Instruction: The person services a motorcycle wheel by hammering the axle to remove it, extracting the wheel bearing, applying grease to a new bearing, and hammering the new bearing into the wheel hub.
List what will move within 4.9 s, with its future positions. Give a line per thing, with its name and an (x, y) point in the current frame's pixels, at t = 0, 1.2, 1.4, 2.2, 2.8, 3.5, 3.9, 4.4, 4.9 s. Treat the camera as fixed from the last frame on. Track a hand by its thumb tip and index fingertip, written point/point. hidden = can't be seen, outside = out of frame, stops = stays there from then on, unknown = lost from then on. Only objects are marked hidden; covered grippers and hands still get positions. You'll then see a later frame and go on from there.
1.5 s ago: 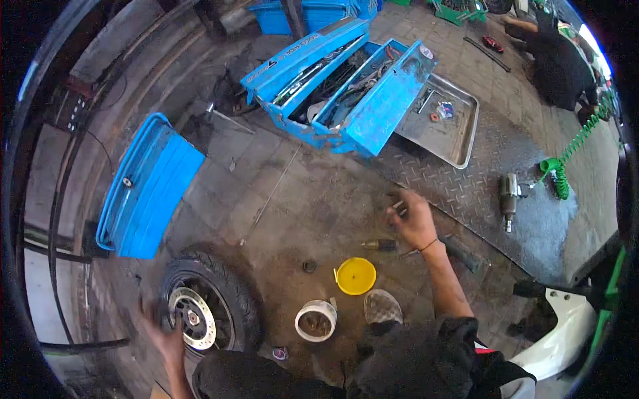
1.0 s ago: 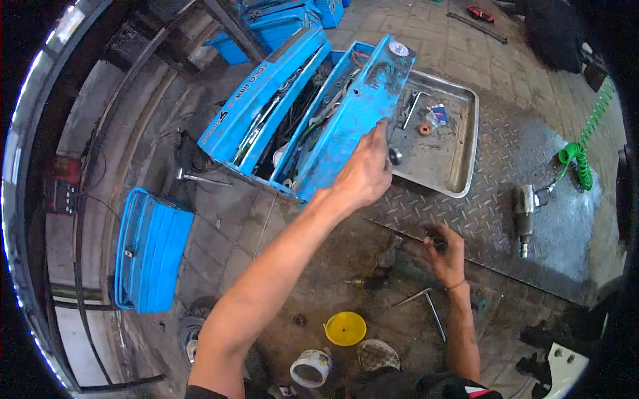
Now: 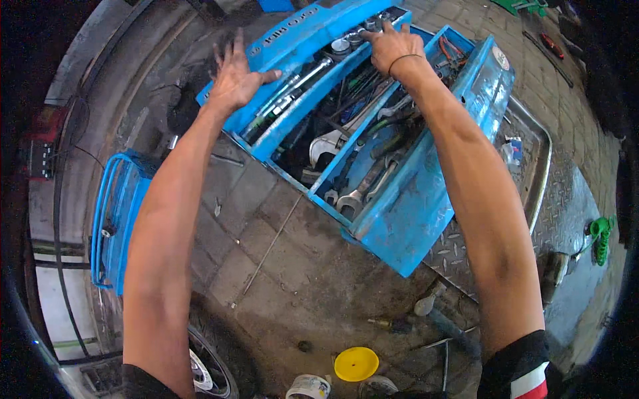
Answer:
green-handled hammer: (444, 322) (444, 322) (444, 322) (444, 322) (444, 322) (444, 322) (444, 322) (440, 329) outside
large chrome socket: hidden (368, 6) (341, 146) (189, 360) (195, 356) (195, 354) (195, 349) (194, 352) (195, 354)
blue cantilever toolbox: (359, 125) (369, 120) (346, 111) stops
left hand: (280, 74)/(240, 33) (294, 82)/(255, 39) (280, 164)/(243, 114) (194, 394)/(186, 388) (201, 362)/(189, 351) (202, 361)/(187, 349) (202, 356)/(185, 344) (203, 361)/(188, 347) (204, 361)/(188, 348)
right hand: (380, 52)/(362, 31) outside (315, 167)/(357, 112) (199, 362)/(178, 355) (357, 363)/(354, 343) (455, 344)/(483, 331) (462, 340)/(482, 331) (477, 313)/(493, 294) (391, 382)/(415, 363)

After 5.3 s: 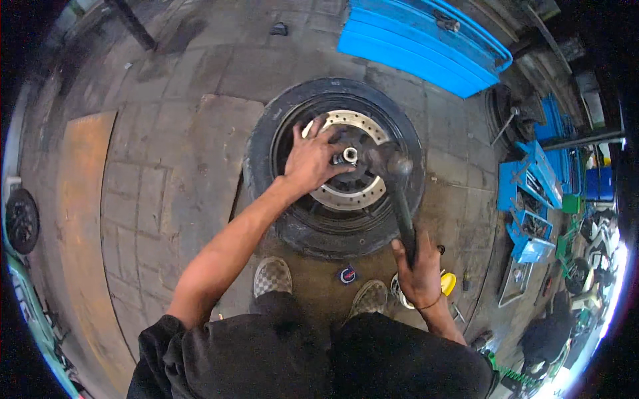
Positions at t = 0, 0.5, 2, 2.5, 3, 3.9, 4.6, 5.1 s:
green-handled hammer: (399, 199) (536, 169) (389, 179) (387, 179) (419, 180) (503, 152) (481, 274) (420, 346)
large chrome socket: (349, 156) (351, 157) (349, 156) (348, 159) (350, 155) (340, 157) (319, 110) (429, 248)
left hand: (350, 171)/(348, 145) (348, 171)/(348, 147) (348, 169)/(348, 148) (347, 173)/(346, 153) (348, 170)/(348, 147) (339, 171)/(339, 150) (331, 123)/(324, 115) (421, 253)/(431, 239)
right hand: (394, 244)/(411, 222) (469, 229)/(476, 206) (390, 217)/(405, 202) (388, 227)/(398, 215) (395, 216)/(406, 207) (421, 216)/(436, 197) (455, 294)/(464, 290) (393, 357)/(414, 360)

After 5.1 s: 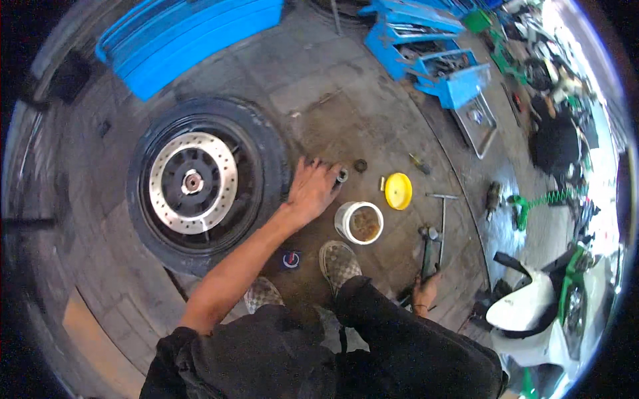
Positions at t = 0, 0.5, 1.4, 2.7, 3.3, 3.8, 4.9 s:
motorcycle wheel with brake disc: (205, 184) (205, 184) (145, 104) (211, 192) stops
green-handled hammer: (427, 257) (385, 253) stops
large chrome socket: (341, 177) (329, 189) stops
metal spacer tube: (382, 184) hidden hidden (383, 161) (213, 170) hidden hidden
left hand: (337, 188)/(335, 168) (168, 183)/(153, 177) (51, 220)/(65, 193) (156, 255)/(145, 265) (164, 258)/(150, 268) (157, 261)/(144, 268) (162, 260)/(162, 260)
right hand: (417, 280)/(439, 268) (345, 174)/(350, 154) (256, 106)/(305, 21) (369, 166)/(379, 140) (218, 186)/(207, 161) (373, 170)/(374, 149) (363, 179)/(361, 163)

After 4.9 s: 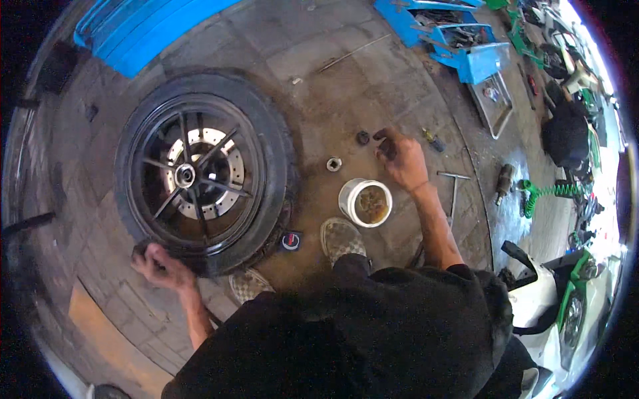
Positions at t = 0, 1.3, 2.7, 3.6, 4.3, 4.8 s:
small blue bearing box: (291, 240) (264, 222) (237, 206) (277, 208) (312, 165) (293, 233)
left hand: (156, 243)/(157, 241) (269, 231)/(260, 218) (241, 212)/(231, 204) (271, 219)/(256, 201) (303, 235)/(298, 210) (268, 197)/(256, 184)
right hand: (379, 155)/(377, 138) (271, 237)/(272, 207) (256, 216)/(255, 199) (285, 218)/(271, 198) (319, 167)/(320, 147) (273, 213)/(276, 195)

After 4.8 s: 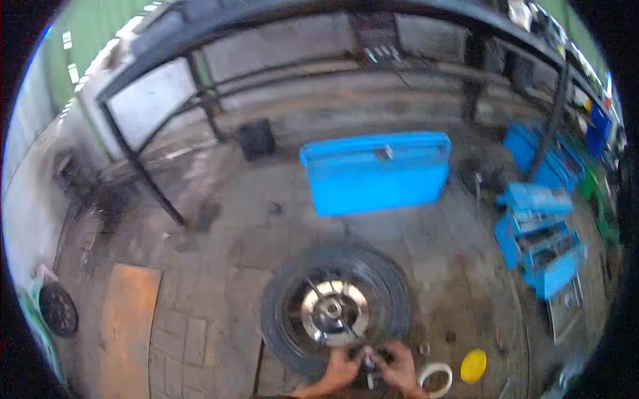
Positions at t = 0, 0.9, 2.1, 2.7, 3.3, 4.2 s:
clear plastic wrapper: hidden (364, 347) (364, 346) (351, 334) (364, 342) (367, 353)
bearing with orange seal: hidden (361, 346) (362, 347) (349, 331) (365, 342) (393, 349)
left hand: (367, 348)/(363, 337) (367, 342)/(367, 340) (366, 344)/(366, 342) (345, 322)/(349, 326) (366, 342)/(365, 338) (366, 351)/(365, 349)
right hand: (370, 356)/(375, 347) (370, 349)/(376, 344) (367, 351)/(375, 344) (361, 352)/(365, 344) (374, 348)/(378, 340) (394, 352)/(399, 344)

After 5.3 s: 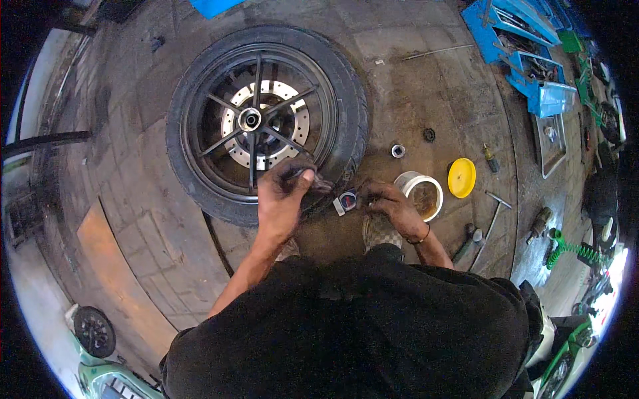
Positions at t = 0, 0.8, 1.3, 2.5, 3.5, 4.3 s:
small blue bearing box: (345, 202) (345, 203) (354, 203) (530, 130) hidden hidden
clear plastic wrapper: (316, 183) (312, 175) (333, 186) hidden hidden hidden
bearing with orange seal: hidden hidden hidden hidden (353, 154) (300, 165)
yellow and black screwdriver: (490, 159) (490, 159) (490, 159) (490, 159) (485, 156) (352, 181)
left hand: (318, 176)/(317, 170) (310, 172)/(306, 166) (319, 184)/(312, 169) (328, 173)/(314, 148) (333, 141)/(365, 150) (269, 153)/(314, 147)
right hand: (371, 209)/(364, 198) (353, 210)/(351, 189) (352, 219)/(348, 184) (526, 130)/(529, 129) (484, 162)/(495, 155) (346, 203)/(358, 170)

